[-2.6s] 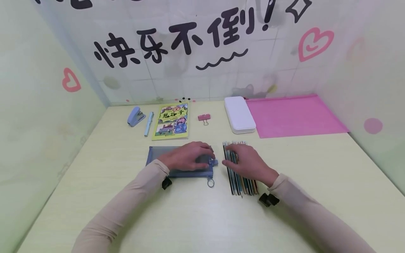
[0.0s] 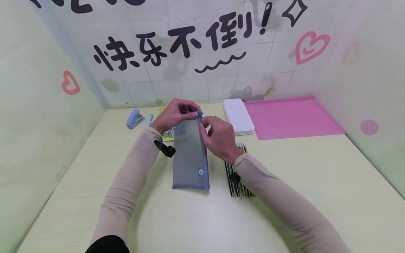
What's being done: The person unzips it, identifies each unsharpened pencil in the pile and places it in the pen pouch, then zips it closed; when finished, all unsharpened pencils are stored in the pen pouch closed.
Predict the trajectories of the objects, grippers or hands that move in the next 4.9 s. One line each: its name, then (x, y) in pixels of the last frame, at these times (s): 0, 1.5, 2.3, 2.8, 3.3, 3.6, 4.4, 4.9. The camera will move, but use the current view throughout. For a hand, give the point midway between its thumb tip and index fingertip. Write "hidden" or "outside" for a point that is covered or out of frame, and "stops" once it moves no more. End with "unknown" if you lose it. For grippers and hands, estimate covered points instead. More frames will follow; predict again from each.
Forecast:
blue mesh zipper pen pouch: (190, 153) (191, 143) (185, 140) (184, 140) (192, 140) (197, 138) (192, 148) (192, 148)
left hand: (200, 112) (185, 100) (176, 96) (175, 97) (187, 103) (190, 113) (191, 134) (182, 131)
right hand: (202, 126) (201, 140) (206, 158) (206, 163) (203, 164) (202, 163) (203, 141) (209, 146)

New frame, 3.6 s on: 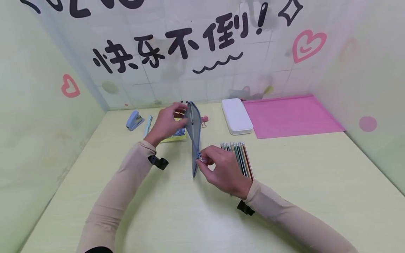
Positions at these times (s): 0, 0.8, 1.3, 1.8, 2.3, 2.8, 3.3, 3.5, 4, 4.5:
blue mesh zipper pen pouch: (195, 138) (191, 148) (190, 148) (188, 154) (186, 166) (183, 168) (184, 169) (184, 169) (188, 168) (192, 167)
black striped unsharpened pencil: hidden hidden hidden hidden (227, 173) (227, 173) (225, 172) (221, 171) (201, 150) (200, 152)
left hand: (189, 114) (190, 134) (180, 131) (182, 139) (185, 149) (186, 152) (188, 152) (188, 152) (189, 149) (192, 147)
right hand: (200, 162) (201, 141) (207, 146) (206, 152) (222, 156) (223, 161) (220, 162) (216, 160) (201, 135) (199, 143)

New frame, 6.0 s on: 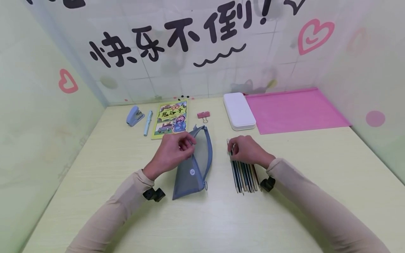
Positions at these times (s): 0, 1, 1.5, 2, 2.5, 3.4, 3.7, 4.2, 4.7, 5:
black striped unsharpened pencil: (235, 169) (235, 169) (231, 167) (223, 157) (209, 149) (205, 152) hidden hidden hidden hidden
right hand: (232, 156) (230, 158) (228, 157) (219, 145) (210, 136) (202, 151) (203, 154) (228, 153) (239, 157) (237, 158)

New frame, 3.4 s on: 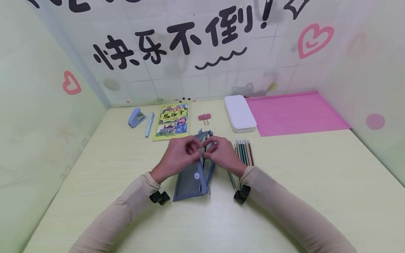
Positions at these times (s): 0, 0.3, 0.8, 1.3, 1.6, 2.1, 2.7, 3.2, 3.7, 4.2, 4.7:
tan unsharpened pencil: hidden hidden hidden (242, 171) (242, 171) (238, 171) (223, 158) (210, 151) (206, 158) hidden hidden
teal sharpened pencil: hidden hidden (242, 170) (242, 169) (233, 169) stops
right hand: (203, 152) (204, 155) (229, 155) (240, 158) (237, 160) (234, 161) (220, 149) (210, 142) (206, 153) (209, 154) (240, 155)

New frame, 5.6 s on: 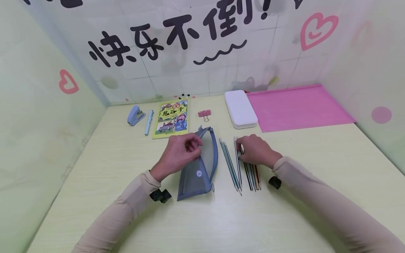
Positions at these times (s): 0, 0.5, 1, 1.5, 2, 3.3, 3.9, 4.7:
black striped unsharpened pencil: (246, 169) (242, 161) (216, 143) (208, 151) (207, 159) hidden hidden hidden
tan unsharpened pencil: (256, 170) (256, 170) (256, 170) (256, 170) (256, 170) (256, 170) (248, 168) (228, 150)
teal sharpened pencil: hidden hidden hidden hidden hidden (249, 161) (236, 159) (236, 159)
right hand: (243, 155) (238, 150) (217, 133) (207, 146) (204, 153) (252, 158) (249, 159) (226, 144)

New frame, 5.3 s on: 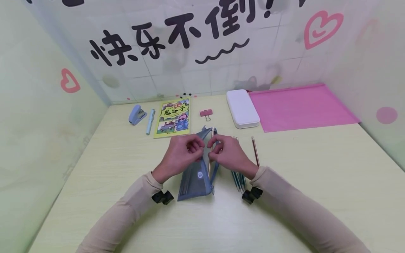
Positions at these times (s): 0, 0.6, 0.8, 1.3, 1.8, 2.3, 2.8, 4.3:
blue mesh zipper pen pouch: (198, 167) (200, 170) (200, 167) (199, 165) (197, 165) (199, 156) (197, 159) (187, 164)
left hand: (204, 149) (207, 152) (203, 149) (196, 147) (196, 149) (197, 190) (194, 192) (168, 198)
right hand: (209, 153) (205, 156) (210, 160) (209, 192) (208, 187) (201, 180) (197, 178) (220, 138)

